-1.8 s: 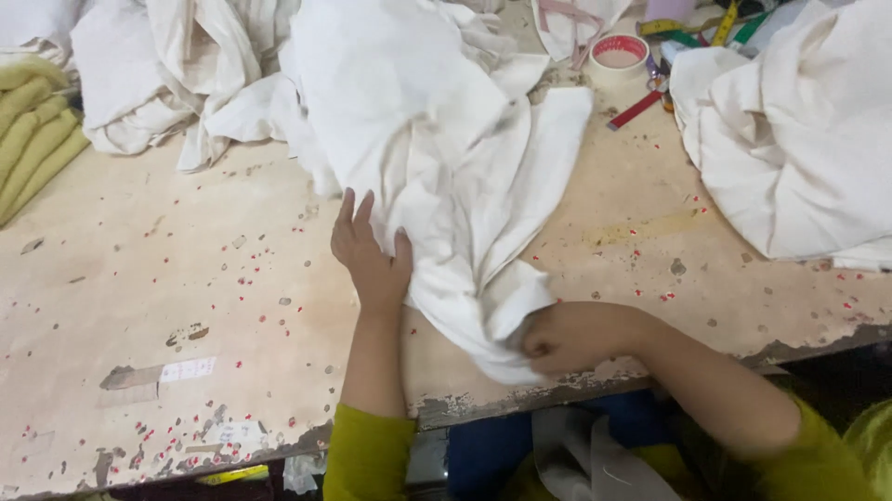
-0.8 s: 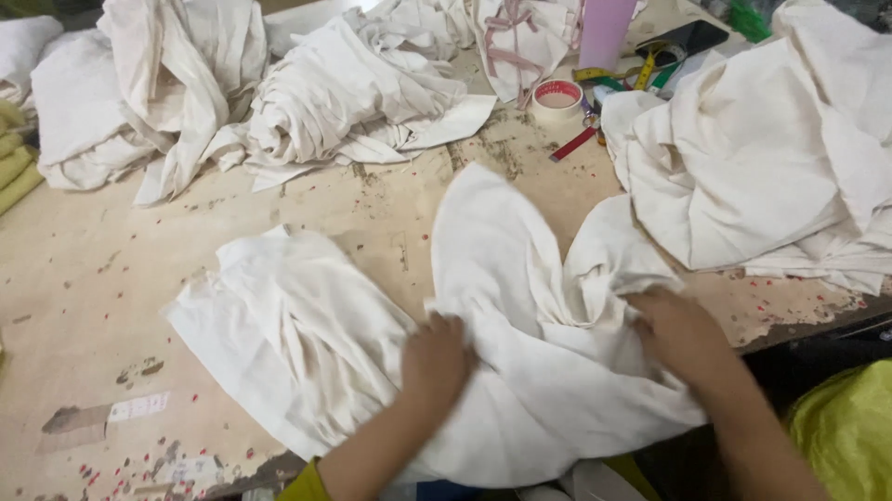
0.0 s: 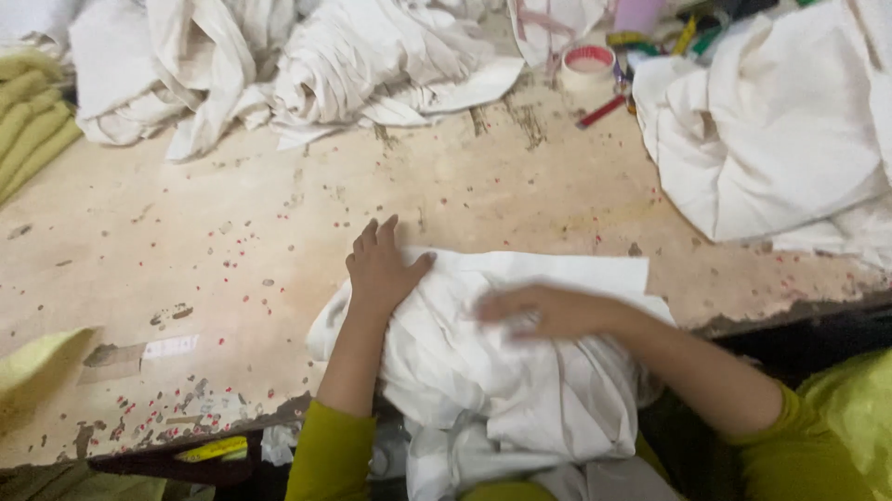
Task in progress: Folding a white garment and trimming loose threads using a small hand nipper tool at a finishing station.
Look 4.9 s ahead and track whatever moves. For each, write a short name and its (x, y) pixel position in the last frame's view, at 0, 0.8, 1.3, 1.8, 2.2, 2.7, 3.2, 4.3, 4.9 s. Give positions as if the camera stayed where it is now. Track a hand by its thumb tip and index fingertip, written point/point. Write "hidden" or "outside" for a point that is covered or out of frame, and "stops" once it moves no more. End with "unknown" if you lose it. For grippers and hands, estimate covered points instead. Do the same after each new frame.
white collared shirt: (495, 355) (303, 330) (357, 338) (433, 335) (413, 297) (431, 263) (527, 342) (496, 264) (491, 274)
left hand: (431, 255)/(393, 223) outside (285, 137)/(293, 124) (319, 212)/(315, 169) (333, 297)/(357, 225) (162, 252)/(179, 241) (412, 225)/(396, 191) (424, 178)/(400, 161) (438, 203)/(411, 170)
right hand: (507, 329)/(482, 307) (497, 184)/(492, 186) (439, 259)/(346, 167) (416, 177)/(407, 151) (474, 132)/(441, 95) (470, 216)/(451, 156) (559, 185)/(572, 109) (498, 143)/(512, 118) (456, 220)/(446, 186)

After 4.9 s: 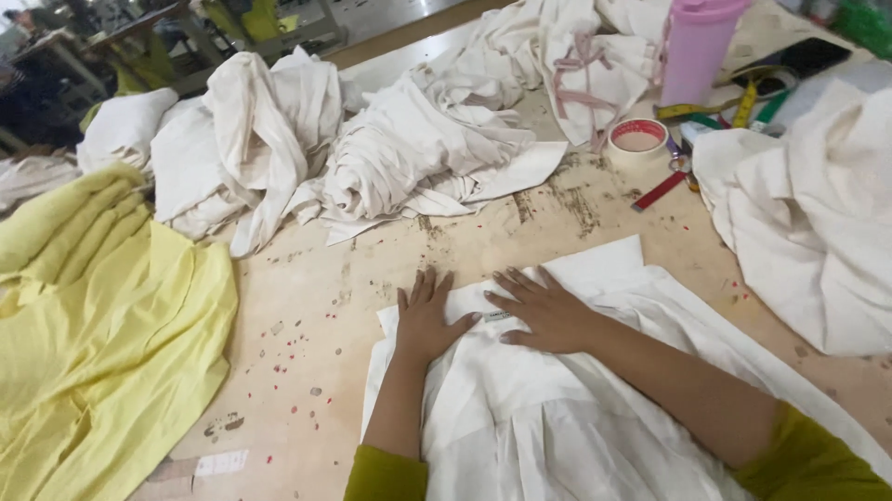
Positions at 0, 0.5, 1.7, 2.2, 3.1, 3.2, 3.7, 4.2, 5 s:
white collared shirt: (544, 397) (569, 420) (563, 423) (567, 432) (579, 434) (576, 424) (578, 421) (574, 425) (545, 427)
left hand: (481, 316)/(452, 277) (480, 324)/(449, 283) (403, 380)/(379, 363) (403, 378)/(379, 378) (392, 380)/(390, 367) (392, 380)/(392, 365) (396, 379)/(397, 363) (395, 373)/(389, 350) (393, 372)/(393, 352)
right hand: (501, 338)/(489, 296) (543, 330)/(537, 287) (541, 331)/(535, 290) (632, 297)/(668, 296) (676, 304)/(668, 291) (676, 306)/(667, 293) (682, 306)/(667, 285) (674, 282)/(673, 252) (665, 215)/(672, 189)

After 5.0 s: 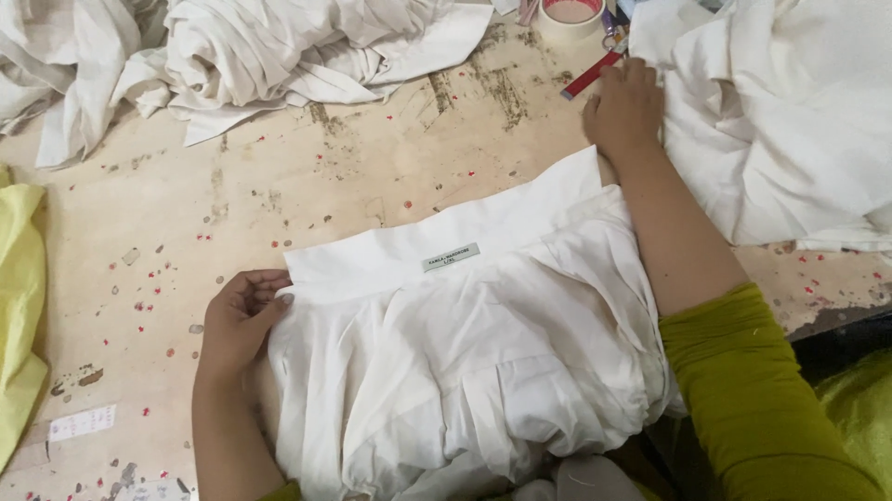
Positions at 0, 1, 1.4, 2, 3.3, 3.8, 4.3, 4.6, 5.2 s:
white collared shirt: (467, 341) (466, 336) (500, 356) (552, 287) (501, 293) (481, 287) (499, 295) (499, 295) (490, 298)
orange-handled thread nipper: hidden hidden (625, 96) hidden (467, 231) (479, 248) (508, 201) (495, 221) (476, 241)
left hand: (287, 301)/(285, 277) (286, 300)/(283, 277) (282, 299)/(265, 261) (401, 231)/(401, 229) (422, 248)/(423, 259) (410, 247)/(413, 241) (429, 243)/(422, 228) (423, 239)/(421, 236) (417, 241)/(408, 259)
right hand: (598, 101)/(607, 70) (596, 125)/(625, 108) (630, 123)/(636, 111) (593, 37)/(588, 38) (465, 250)/(466, 259) (456, 277)/(474, 253) (478, 222)/(506, 214) (468, 234)/(481, 229) (463, 249)/(471, 246)

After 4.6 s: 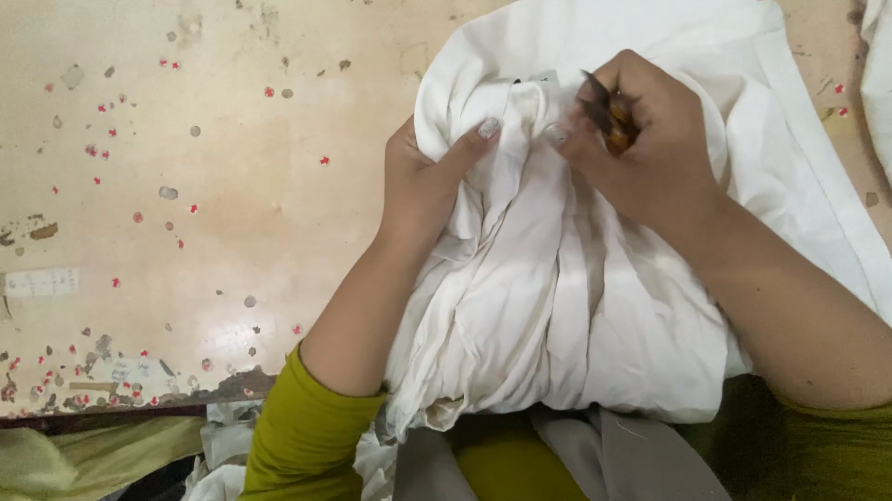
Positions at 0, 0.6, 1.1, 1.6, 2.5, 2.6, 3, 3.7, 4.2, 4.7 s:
white collared shirt: (585, 230) (575, 235) (569, 230) (567, 231) (571, 232) (572, 234) (611, 232) (599, 231) (587, 234) (588, 236)
orange-handled thread nipper: (609, 116) (569, 143) (556, 158) (555, 161) (556, 163) (556, 161) (609, 118) (591, 140) (564, 158) (563, 163)
left hand: (492, 128)/(485, 120) (483, 129)/(463, 154) (488, 136)/(459, 165) (487, 136)/(469, 159) (487, 137)/(471, 157) (487, 137)/(466, 159) (504, 151)/(498, 135) (504, 138)/(500, 121) (494, 132)/(483, 113) (492, 131)/(477, 106)
right hand: (557, 129)/(583, 126) (547, 152)/(556, 150) (552, 163)/(554, 153) (552, 158)/(558, 160) (534, 170)/(548, 178) (530, 171)/(544, 179) (561, 144)/(587, 136) (548, 160)/(559, 139) (552, 166)/(551, 150) (555, 165)/(544, 138)

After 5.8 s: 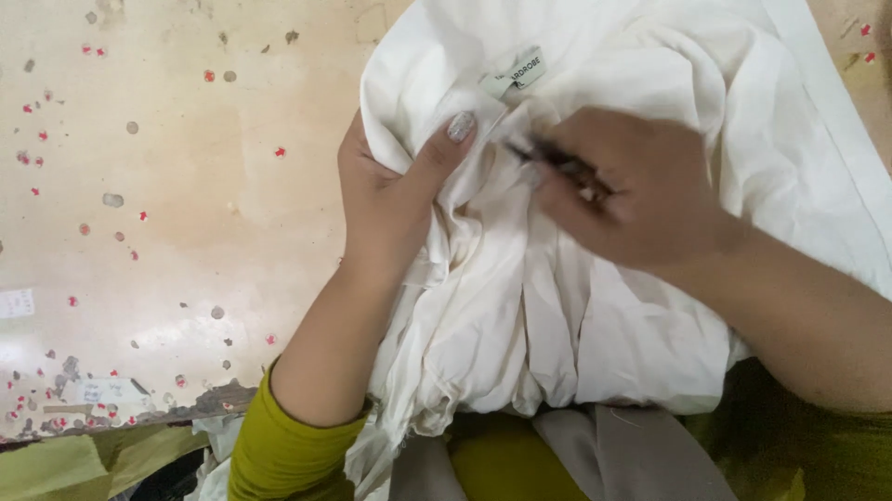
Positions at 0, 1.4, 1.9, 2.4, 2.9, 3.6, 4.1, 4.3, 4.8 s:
white collared shirt: (557, 237) (544, 219) (553, 241) (551, 242) (556, 243) (554, 243) (555, 249) (555, 250) (554, 235)
orange-handled thread nipper: (560, 163) (685, 124) (547, 172) (548, 174) (543, 173) (569, 162) (541, 169) (543, 169) (576, 158)
left hand: (462, 122)/(446, 89) (451, 116)/(433, 86) (463, 129)/(445, 101) (464, 130)/(446, 106) (469, 132)/(453, 109) (467, 138)/(448, 117) (468, 139)/(445, 102) stops
right hand: (543, 155)/(555, 168) (697, 41)/(675, 89) (533, 175)/(544, 175) (536, 171)/(547, 172) (529, 170)/(544, 176) (542, 175)/(560, 155) (536, 173)/(541, 177) (535, 172)/(543, 176) (590, 140)/(578, 149)

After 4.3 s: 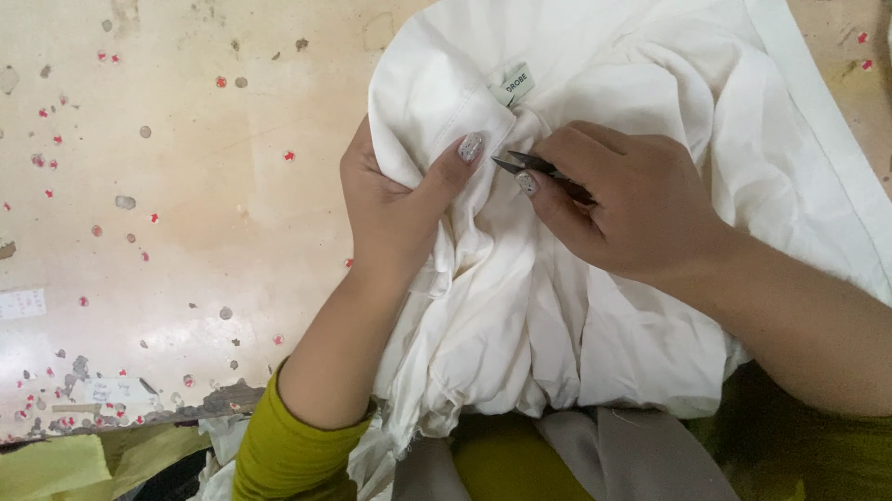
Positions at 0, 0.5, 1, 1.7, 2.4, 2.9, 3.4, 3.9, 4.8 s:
orange-handled thread nipper: (546, 170) (578, 160) (587, 191) (575, 185) (552, 195) (537, 179) (525, 176) (523, 173) (628, 149)
left hand: (473, 142)/(453, 110) (471, 136)/(452, 111) (489, 147)/(465, 123) (486, 146)/(461, 120) (473, 138)/(448, 109) (479, 152)/(448, 112) (481, 155)/(455, 123) stops
right hand: (538, 173)/(546, 177) (592, 142)/(580, 151) (531, 178)/(537, 151) (535, 167)/(532, 152) (536, 182)/(550, 158) (539, 194)/(546, 194) (537, 188)/(538, 179) (535, 186)/(538, 178) (562, 148)/(573, 125)

